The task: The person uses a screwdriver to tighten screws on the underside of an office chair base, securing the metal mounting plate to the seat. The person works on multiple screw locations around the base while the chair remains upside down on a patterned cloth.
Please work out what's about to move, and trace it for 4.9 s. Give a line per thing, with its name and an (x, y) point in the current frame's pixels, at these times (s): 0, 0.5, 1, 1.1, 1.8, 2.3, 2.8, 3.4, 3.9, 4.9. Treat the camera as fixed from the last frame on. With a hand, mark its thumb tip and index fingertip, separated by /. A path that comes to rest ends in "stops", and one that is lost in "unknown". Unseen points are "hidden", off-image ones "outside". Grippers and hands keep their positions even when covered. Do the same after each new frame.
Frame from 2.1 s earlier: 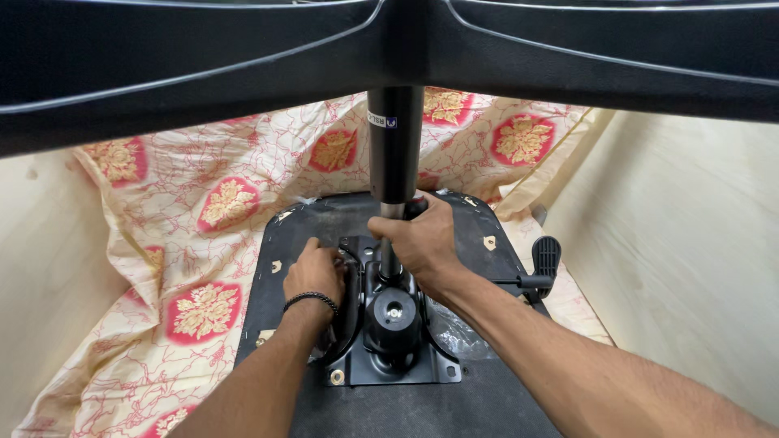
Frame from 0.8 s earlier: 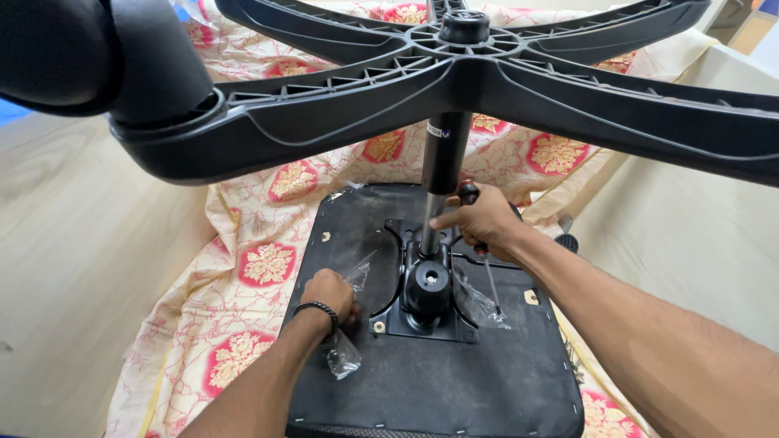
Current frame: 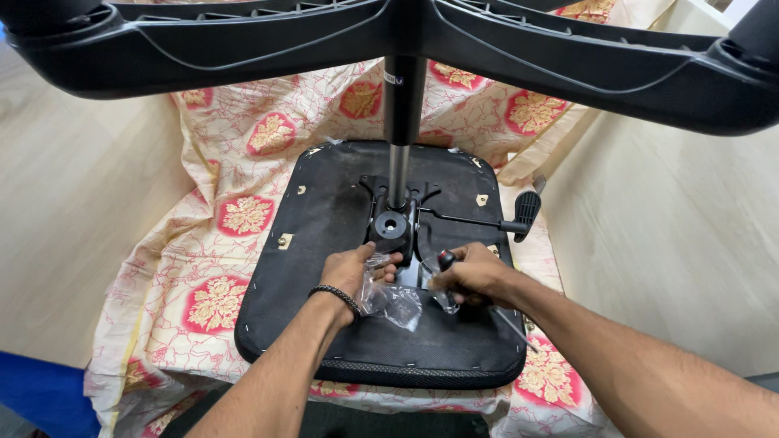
screwdriver with black and red handle: (477, 292) (485, 295) (512, 320) (517, 320) (506, 397) outside outside outside outside (472, 327)
crumpled clear plastic wrap: (399, 299) (434, 288) (469, 297) (472, 301) (473, 363) outside outside outside outside outside
left hand: (371, 243)/(388, 253) (402, 265)/(412, 254) (447, 252)/(469, 266) (458, 259)/(473, 276) (470, 345)/(474, 335) outside outside/(558, 431) (599, 437)/(562, 425) (575, 431)/outside (377, 284)/(345, 262)
right hand: (431, 286)/(441, 283) (438, 298)/(425, 270) (461, 283)/(464, 286) (471, 286)/(480, 289) (475, 363)/(473, 345) outside outside outside outside (458, 340)/(465, 304)

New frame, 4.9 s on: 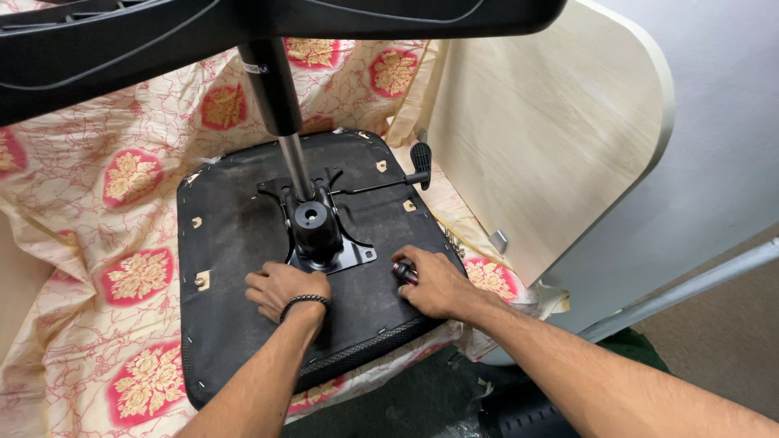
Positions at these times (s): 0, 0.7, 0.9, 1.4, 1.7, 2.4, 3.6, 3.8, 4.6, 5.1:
screwdriver with black and red handle: (410, 274) (408, 262) (401, 256) (451, 259) (442, 244) (395, 241) (389, 241) stops
left hand: (313, 278)/(272, 272) (321, 287)/(321, 278) (352, 265)/(353, 257) (385, 250)/(376, 240) (349, 242)/(290, 247) (344, 235)/(289, 218) (343, 239)/(290, 220) (343, 239)/(291, 220) (343, 241)/(290, 226) (343, 241)/(292, 227)
right hand: (403, 290)/(397, 258) (407, 286)/(404, 261) (401, 276)/(402, 260) (400, 246)/(402, 248) (396, 231)/(395, 222) (381, 266)/(375, 234) (374, 254)/(375, 235) stops

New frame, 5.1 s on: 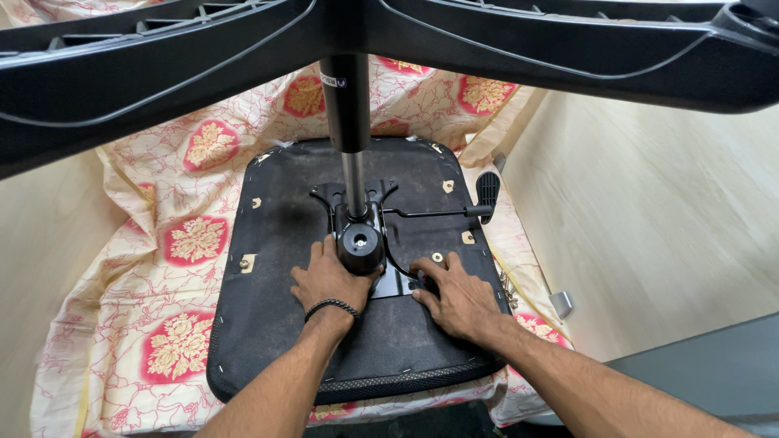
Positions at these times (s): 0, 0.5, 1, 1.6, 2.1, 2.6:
left hand: (384, 273)/(335, 244) (384, 272)/(336, 240) (338, 311)/(316, 273) (310, 302)/(313, 282) (313, 301)/(314, 278) (316, 302)/(314, 276)

